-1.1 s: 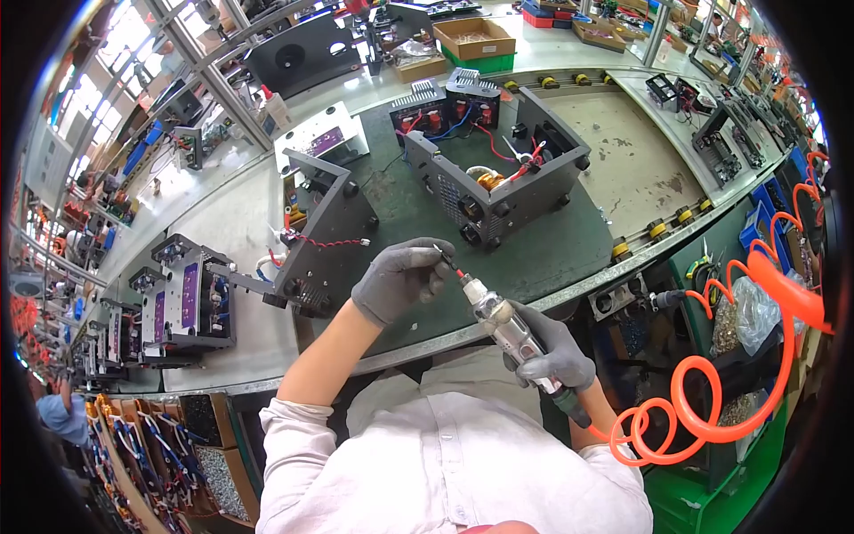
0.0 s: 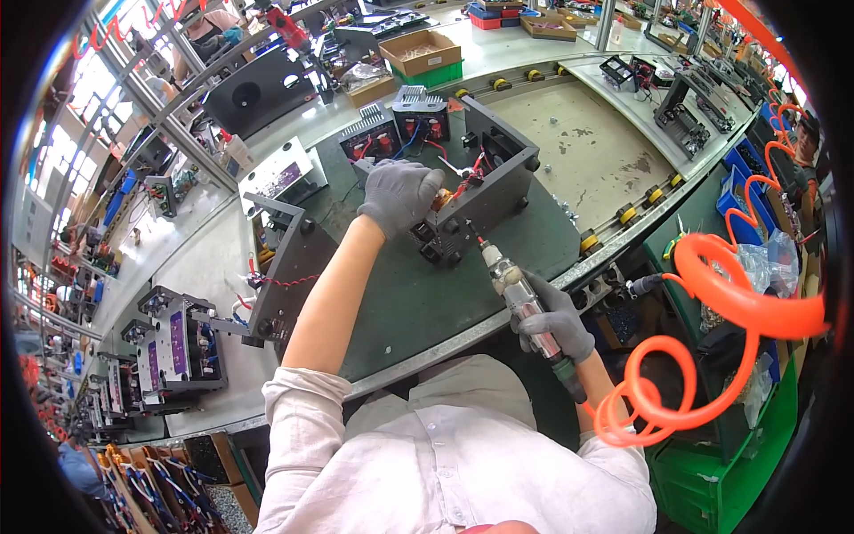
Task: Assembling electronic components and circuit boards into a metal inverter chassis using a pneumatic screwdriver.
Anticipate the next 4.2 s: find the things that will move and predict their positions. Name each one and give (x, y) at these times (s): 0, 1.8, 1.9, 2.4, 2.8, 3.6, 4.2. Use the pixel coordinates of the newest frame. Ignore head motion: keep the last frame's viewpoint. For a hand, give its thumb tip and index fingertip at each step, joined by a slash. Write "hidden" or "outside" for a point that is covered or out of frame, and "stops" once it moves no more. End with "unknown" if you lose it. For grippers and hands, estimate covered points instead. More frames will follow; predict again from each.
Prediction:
pneumatic screwdriver with orange coiled hose: (524, 304) (674, 96) (674, 96) hidden hidden hidden hidden
dark gray metal inverter chassis: (460, 194) (480, 235) (479, 238) (512, 202) (495, 206) stops
dark gray metal inverter chassis: (280, 274) (280, 274) (280, 274) (280, 274) (290, 273) (350, 236) (361, 269)
left hand: (437, 183)/(428, 190) (404, 288)/(396, 278) (406, 291)/(396, 278) (369, 308)/(354, 301) (239, 292)/(240, 296) (280, 353)/(253, 348) (341, 303)/(339, 311)
right hand: (526, 324)/(514, 272) (543, 202)/(523, 201) (538, 195)/(517, 197) (506, 208)/(512, 221) (486, 244)/(477, 247) (396, 207)/(386, 200) (378, 133)/(369, 125)

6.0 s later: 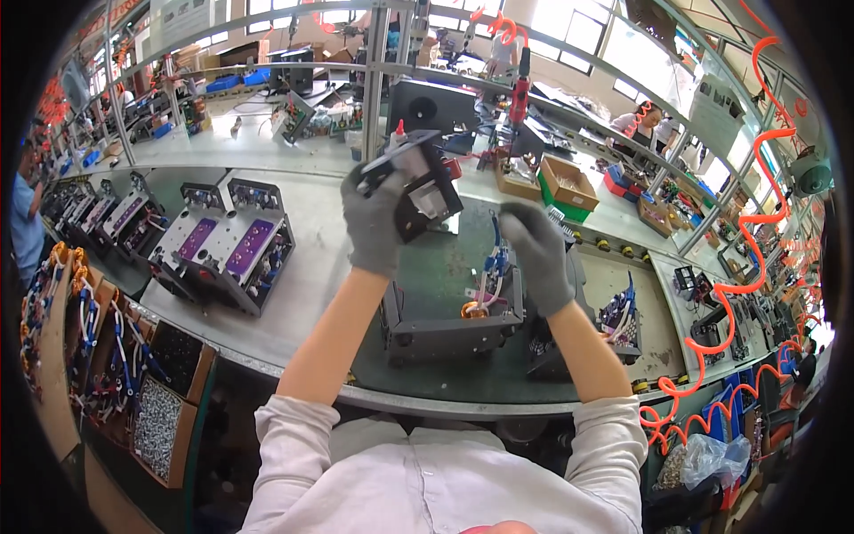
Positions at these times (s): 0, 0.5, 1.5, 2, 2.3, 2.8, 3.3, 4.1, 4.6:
dark gray metal inverter chassis: (594, 336) (594, 336) (594, 336) (594, 336) (594, 336) (594, 336) (594, 336) (577, 358) (561, 321)
dark gray metal inverter chassis: (450, 320) (441, 329) (451, 310) (443, 308) (425, 304) (425, 304) (425, 304) (425, 304) (437, 301)
circuit board module with heat sinks: (414, 184) (428, 315) (440, 297) hidden hidden hidden (420, 281) stops
circuit board module with heat sinks: (560, 234) (560, 234) (552, 237) (600, 219) (610, 137) (572, 236) (557, 192) (578, 348) (559, 297)
left hand: (402, 172)/(389, 162) (444, 325)/(444, 303) (443, 335)/(431, 307) (453, 327)/(449, 312) (490, 286)/(472, 259) (499, 248)/(545, 260) (530, 200)/(549, 188) (572, 352)/(568, 331) (453, 329)/(455, 289)
right hand: (508, 223)/(504, 212) (486, 311)/(487, 300) (565, 238)/(558, 216) (610, 191)/(606, 172) (661, 102)/(660, 122) (665, 151)/(663, 127) (642, 270)/(663, 262) (620, 333)/(644, 326) (582, 327)/(591, 315)

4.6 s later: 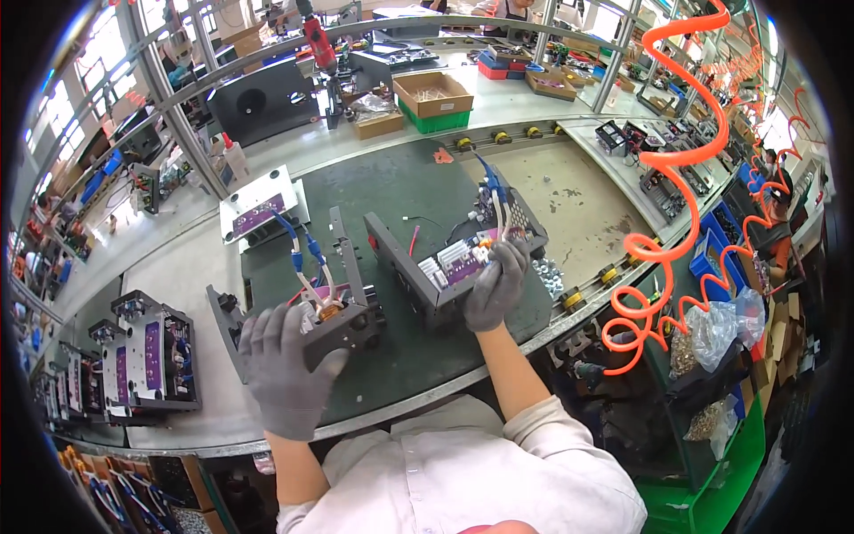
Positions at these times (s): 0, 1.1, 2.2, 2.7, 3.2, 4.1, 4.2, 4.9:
pneumatic screwdriver with orange coiled hose: hidden hidden (447, 382) (439, 391) (444, 399) (410, 401) (410, 403) (409, 374)
dark gray metal inverter chassis: (460, 274) (445, 248) stops
dark gray metal inverter chassis: (307, 327) (303, 298) stops
left hand: (337, 350)/(305, 315) (308, 359)/(278, 342) (155, 486)/(154, 480) (153, 479)/(153, 475) (153, 476)/(151, 470) (308, 348)/(330, 343) (307, 348)/(329, 341) (296, 310)/(299, 304)
right hand: (496, 262)/(500, 245) (581, 382)/(554, 375) (472, 394)/(435, 369) (463, 403)/(427, 371) (451, 407)/(429, 383) (433, 433)/(392, 379) (429, 434)/(390, 379) (414, 404)/(402, 343)

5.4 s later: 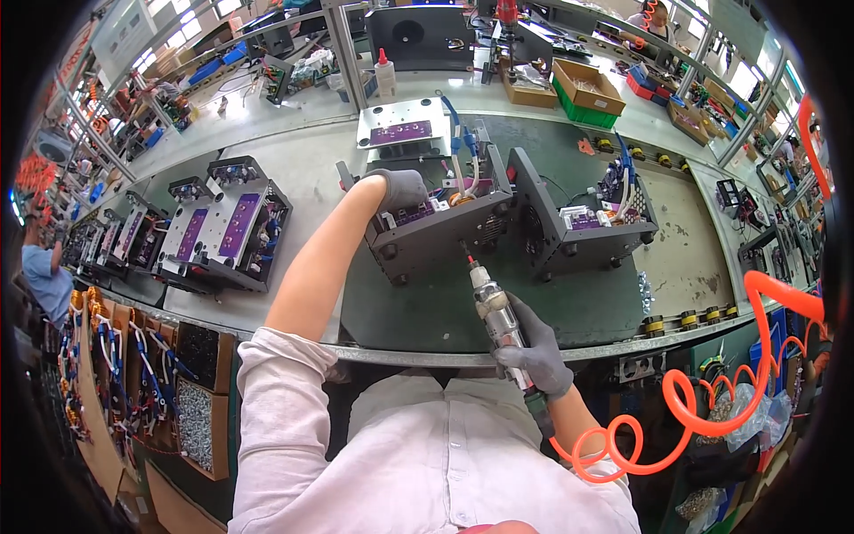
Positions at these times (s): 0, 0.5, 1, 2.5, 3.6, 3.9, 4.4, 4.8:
pneumatic screwdriver with orange coiled hose: (503, 330) (497, 318) (501, 350) (453, 335) (485, 365) (496, 336) (494, 329) (488, 370)
left hand: (400, 204)/(409, 204) (408, 199)/(413, 198) (442, 238)/(455, 261) (420, 189)/(401, 201) (426, 282)/(446, 297) (415, 301)/(428, 303) (400, 293)/(417, 289) (408, 283)/(426, 286)
right hand: (500, 354)/(501, 298) (493, 340)/(496, 286) (509, 396)/(494, 314) (446, 360)/(454, 301) (482, 401)/(486, 332) (486, 354)/(501, 300) (486, 346)/(498, 295) (491, 399)/(484, 339)

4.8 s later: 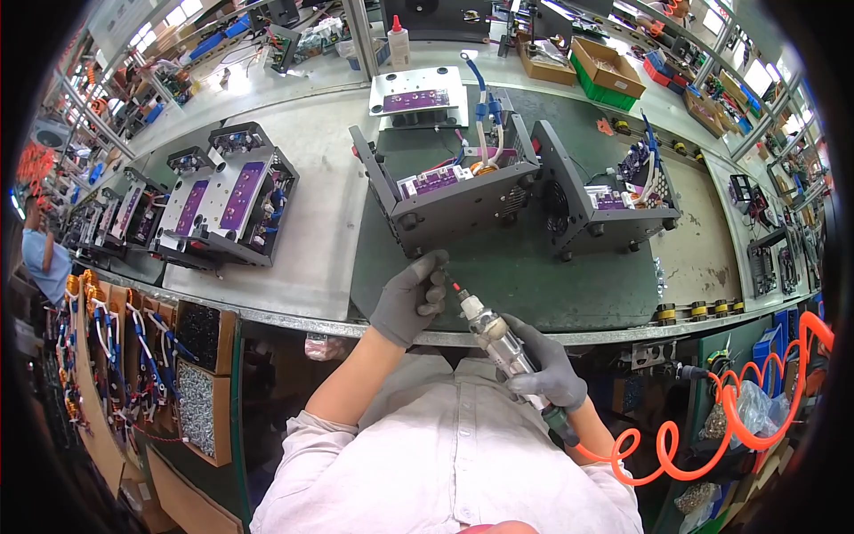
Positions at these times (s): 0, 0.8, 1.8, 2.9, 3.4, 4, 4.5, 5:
pneumatic screwdriver with orange coiled hose: (507, 352) (489, 351) (476, 324) (575, 353) (644, 338) (638, 329) (641, 322) (616, 348)
left hand: (426, 257)/(444, 261) (424, 260)/(447, 262) (385, 268)/(401, 262) (535, 238)/(537, 254) (630, 187)/(591, 183) (630, 198)/(587, 201) (626, 195)/(589, 194) (555, 201)/(573, 213)
right hand: (511, 384)/(503, 319) (488, 381)/(489, 316) (470, 345)/(481, 287) (580, 388)/(571, 318) (644, 364)/(644, 307) (639, 351)/(635, 299) (645, 338)/(639, 289) (624, 383)/(612, 315)

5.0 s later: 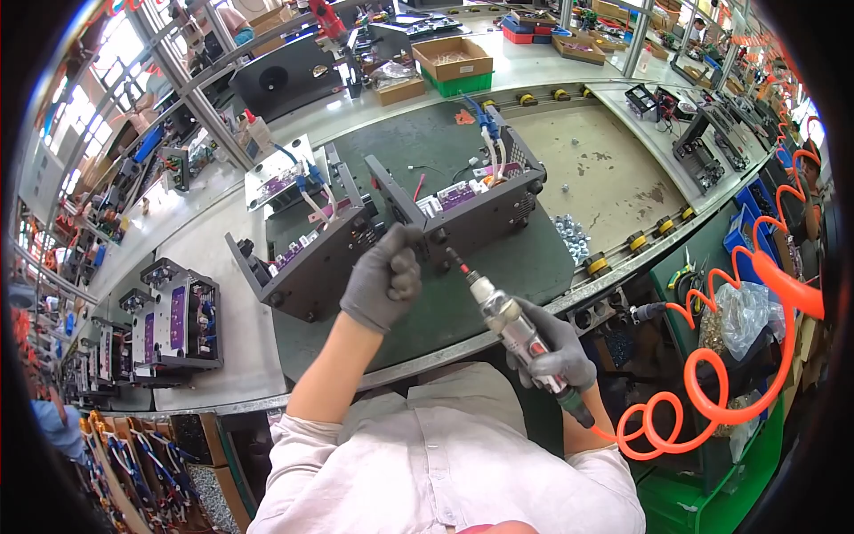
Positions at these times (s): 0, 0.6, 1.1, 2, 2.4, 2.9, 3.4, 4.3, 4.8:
pneumatic screwdriver with orange coiled hose: (520, 335) (503, 350) (512, 357) (508, 323) (498, 318) (494, 354) (497, 355) (498, 355) (506, 333)
left hand: (395, 227)/(417, 230) (434, 252)/(453, 262) (443, 258)/(458, 270) (420, 228)/(428, 230) (401, 228)/(411, 223) (406, 270)/(423, 270) (423, 266)/(438, 266) (430, 270)/(445, 267) (435, 289)/(446, 283)
right hand: (537, 369)/(510, 302) (506, 383)/(498, 314) (516, 389)/(488, 335) (506, 348)/(496, 295) (493, 340)/(486, 283) (499, 381)/(474, 328) (500, 384)/(477, 332) (501, 381)/(480, 332) (501, 355)/(494, 311)

